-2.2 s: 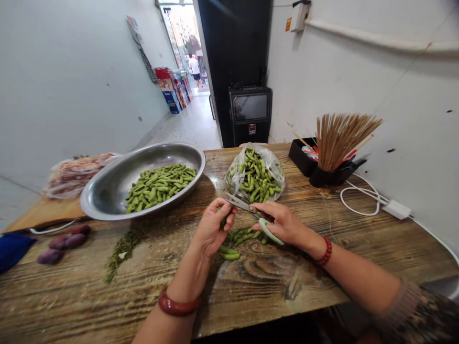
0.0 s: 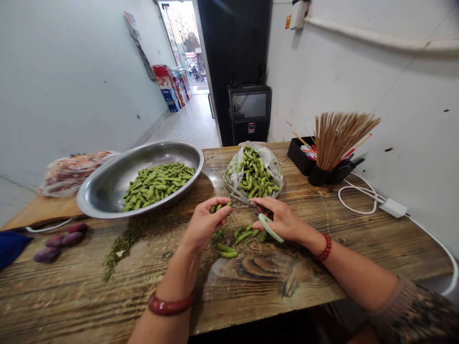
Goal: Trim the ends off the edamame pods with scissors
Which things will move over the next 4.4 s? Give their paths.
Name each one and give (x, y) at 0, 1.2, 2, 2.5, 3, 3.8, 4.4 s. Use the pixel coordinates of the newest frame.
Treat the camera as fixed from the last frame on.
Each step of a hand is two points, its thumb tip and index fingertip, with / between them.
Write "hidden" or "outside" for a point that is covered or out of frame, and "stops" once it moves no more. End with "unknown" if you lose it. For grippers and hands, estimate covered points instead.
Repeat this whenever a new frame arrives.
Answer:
handful of green edamame pods: (219, 207) (217, 208) (218, 209) (211, 211) (140, 155) hidden hidden
left hand: (234, 208)/(230, 203) (234, 207)/(230, 205) (233, 206)/(228, 203) (220, 199)/(219, 198) (161, 155)/(156, 150) (235, 225)/(234, 226) (231, 212)/(232, 210)

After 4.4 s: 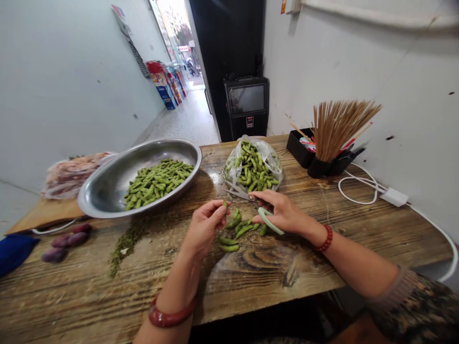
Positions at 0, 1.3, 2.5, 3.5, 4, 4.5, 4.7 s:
scissors with pale green handles: (255, 204) (253, 206) (249, 212) (254, 204) (254, 206) (249, 211) (249, 211)
left hand: (229, 207)/(230, 205) (225, 208)/(222, 208) (234, 212)/(235, 214) (232, 213)/(232, 217) (228, 210)/(230, 201) (232, 214)/(233, 209) (231, 213)/(229, 208)
right hand: (254, 220)/(249, 196) (253, 223)/(248, 200) (252, 228)/(244, 206) (255, 217)/(250, 197) (254, 218)/(249, 199) (253, 230)/(245, 204) (253, 231)/(245, 205)

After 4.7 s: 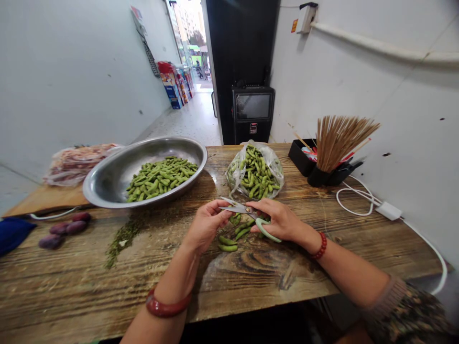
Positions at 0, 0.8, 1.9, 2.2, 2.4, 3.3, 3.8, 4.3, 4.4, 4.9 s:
left hand: (234, 212)/(232, 207) (236, 216)/(234, 212) (230, 206)/(225, 206) (229, 207)/(226, 204) (219, 200)/(217, 203) (233, 213)/(229, 211) (227, 204)/(224, 202) (237, 210)/(236, 207) (237, 210)/(236, 209) (229, 205)/(226, 204)
right hand: (253, 232)/(247, 206) (253, 232)/(246, 210) (252, 229)/(248, 204) (252, 229)/(248, 206) (253, 224)/(249, 203) (253, 222)/(250, 202) (252, 227)/(248, 202) (252, 229)/(248, 206) (252, 229)/(248, 206) (253, 222)/(250, 201)

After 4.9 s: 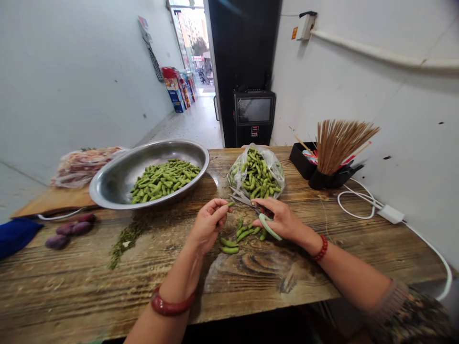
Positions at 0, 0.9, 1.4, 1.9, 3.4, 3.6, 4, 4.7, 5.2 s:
handful of green edamame pods: (226, 206) (223, 211) (223, 213) (220, 214) hidden (221, 214) (219, 211) (217, 213) (219, 215)
left hand: (231, 207)/(228, 206) (234, 211)/(231, 209) (231, 208)/(229, 208) (235, 211)/(237, 212) (232, 225)/(235, 225) (232, 216)/(232, 218) (231, 210)/(229, 207) (233, 208)/(233, 212) (238, 212)/(236, 215)

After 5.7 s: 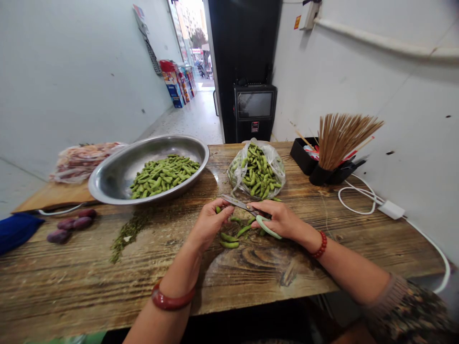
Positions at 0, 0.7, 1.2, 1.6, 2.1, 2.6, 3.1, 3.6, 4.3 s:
left hand: (236, 207)/(236, 208) (232, 205)/(226, 205) (228, 201)/(224, 204) (237, 210)/(235, 212) (235, 214)/(235, 214) (233, 204)/(228, 202) (238, 209)/(234, 207) (235, 209)/(231, 208) (230, 203)/(225, 201)

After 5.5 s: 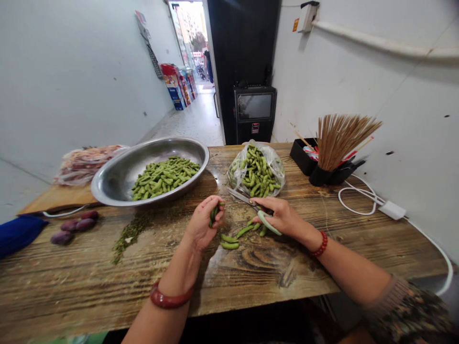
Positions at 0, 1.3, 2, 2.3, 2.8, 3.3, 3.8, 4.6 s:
scissors with pale green handles: (255, 206) (267, 188) (266, 195) (264, 199) (259, 200) (254, 206) stops
green edamame pod: (230, 246) hidden (244, 202) (241, 203) (236, 196) (234, 201) stops
left hand: (224, 200)/(223, 204) (240, 227)/(243, 225) (249, 206)/(248, 203) (246, 206)/(245, 208) (239, 198)/(240, 199) (243, 201)/(241, 201) (242, 202)/(243, 204) (240, 204)/(244, 204)
right hand: (255, 221)/(251, 201) (263, 198)/(264, 182) (260, 204)/(260, 189) (259, 208)/(259, 191) (257, 213)/(256, 195) (255, 224)/(251, 200) stops

